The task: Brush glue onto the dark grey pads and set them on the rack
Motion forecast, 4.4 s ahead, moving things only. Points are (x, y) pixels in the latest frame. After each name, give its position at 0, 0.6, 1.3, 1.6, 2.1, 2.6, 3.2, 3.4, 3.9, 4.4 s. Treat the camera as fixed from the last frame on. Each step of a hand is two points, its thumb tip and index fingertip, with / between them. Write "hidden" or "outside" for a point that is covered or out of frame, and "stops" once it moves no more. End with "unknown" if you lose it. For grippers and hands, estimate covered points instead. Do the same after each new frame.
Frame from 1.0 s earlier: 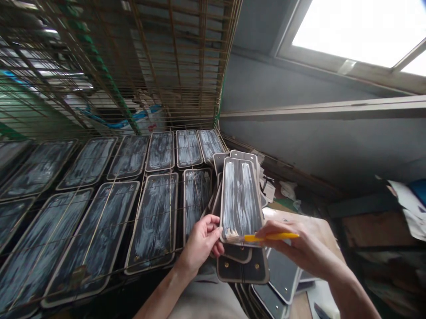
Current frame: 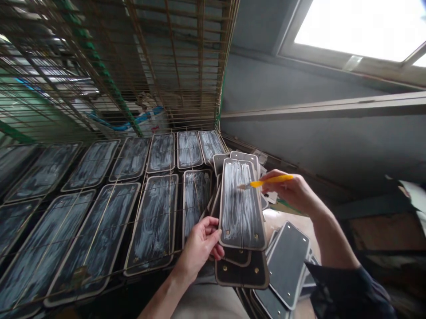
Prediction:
yellow-handled glue brush: (264, 182) (286, 251) (265, 185) (268, 215) (259, 172) (255, 167) (265, 168) (269, 170) (263, 170) (288, 221)
left hand: (224, 228)/(220, 225) (225, 229)/(221, 225) (227, 231)/(223, 225) (230, 229)/(225, 223) (230, 232)/(226, 225) stops
right hand: (264, 183)/(260, 181) (292, 259)/(283, 255) (267, 190)/(262, 187) (274, 217)/(268, 212) (259, 174)/(254, 171) (255, 169)/(253, 167) (267, 169)/(263, 167) (269, 171)/(265, 168) (265, 173)/(263, 170) (292, 220)/(286, 219)

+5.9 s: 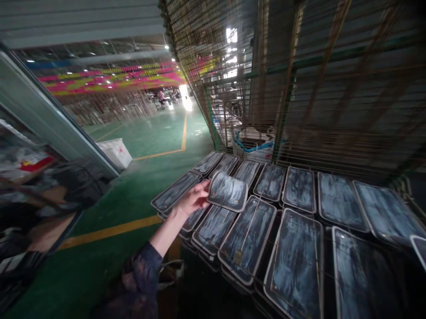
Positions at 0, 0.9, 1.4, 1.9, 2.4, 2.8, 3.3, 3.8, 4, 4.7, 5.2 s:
dark grey pad with beige trim: (228, 191) (228, 199) (229, 205) stops

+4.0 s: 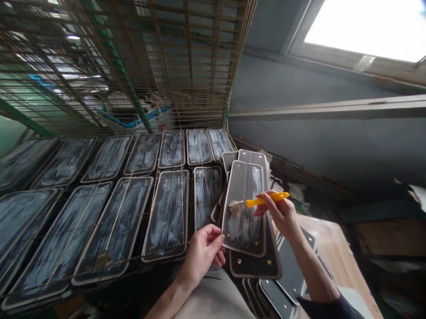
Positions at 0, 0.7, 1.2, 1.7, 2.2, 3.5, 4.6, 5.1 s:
yellow-handled glue brush: (258, 201) (258, 237) (264, 182) (259, 165) (256, 166) (270, 172) (273, 210) (292, 243)
right hand: (265, 196)/(258, 198) (263, 238)/(257, 253) (274, 181)/(267, 184) (265, 160)/(258, 162) (261, 164)/(254, 164) (274, 175)/(265, 173) (275, 213)/(268, 209) (300, 239)/(294, 252)

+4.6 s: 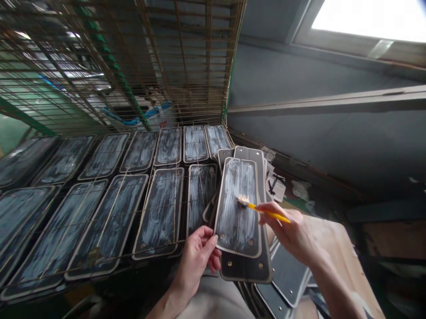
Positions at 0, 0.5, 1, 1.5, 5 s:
yellow-handled glue brush: (264, 211) (282, 248) (281, 225) (252, 186) outside
right hand: (266, 214)/(259, 210) (290, 244)/(283, 257) (291, 224)/(282, 223) (258, 181)/(252, 185) outside

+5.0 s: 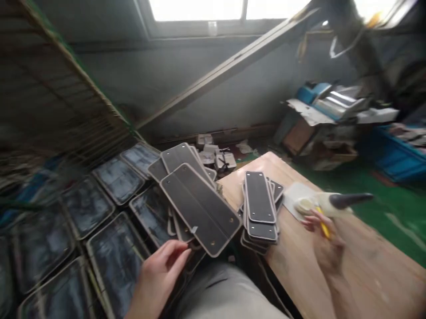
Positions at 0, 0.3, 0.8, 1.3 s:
yellow-handled glue brush: (323, 225) (280, 214) (267, 214) (245, 219)
right hand: (308, 221)/(307, 210) (274, 220)/(269, 211) (258, 224)/(253, 215) (231, 238)/(221, 234)

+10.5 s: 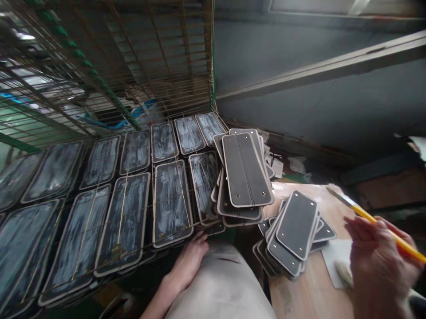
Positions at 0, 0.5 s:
yellow-handled glue brush: (369, 219) (305, 167)
right hand: (371, 225)/(381, 220) (312, 170)/(305, 162)

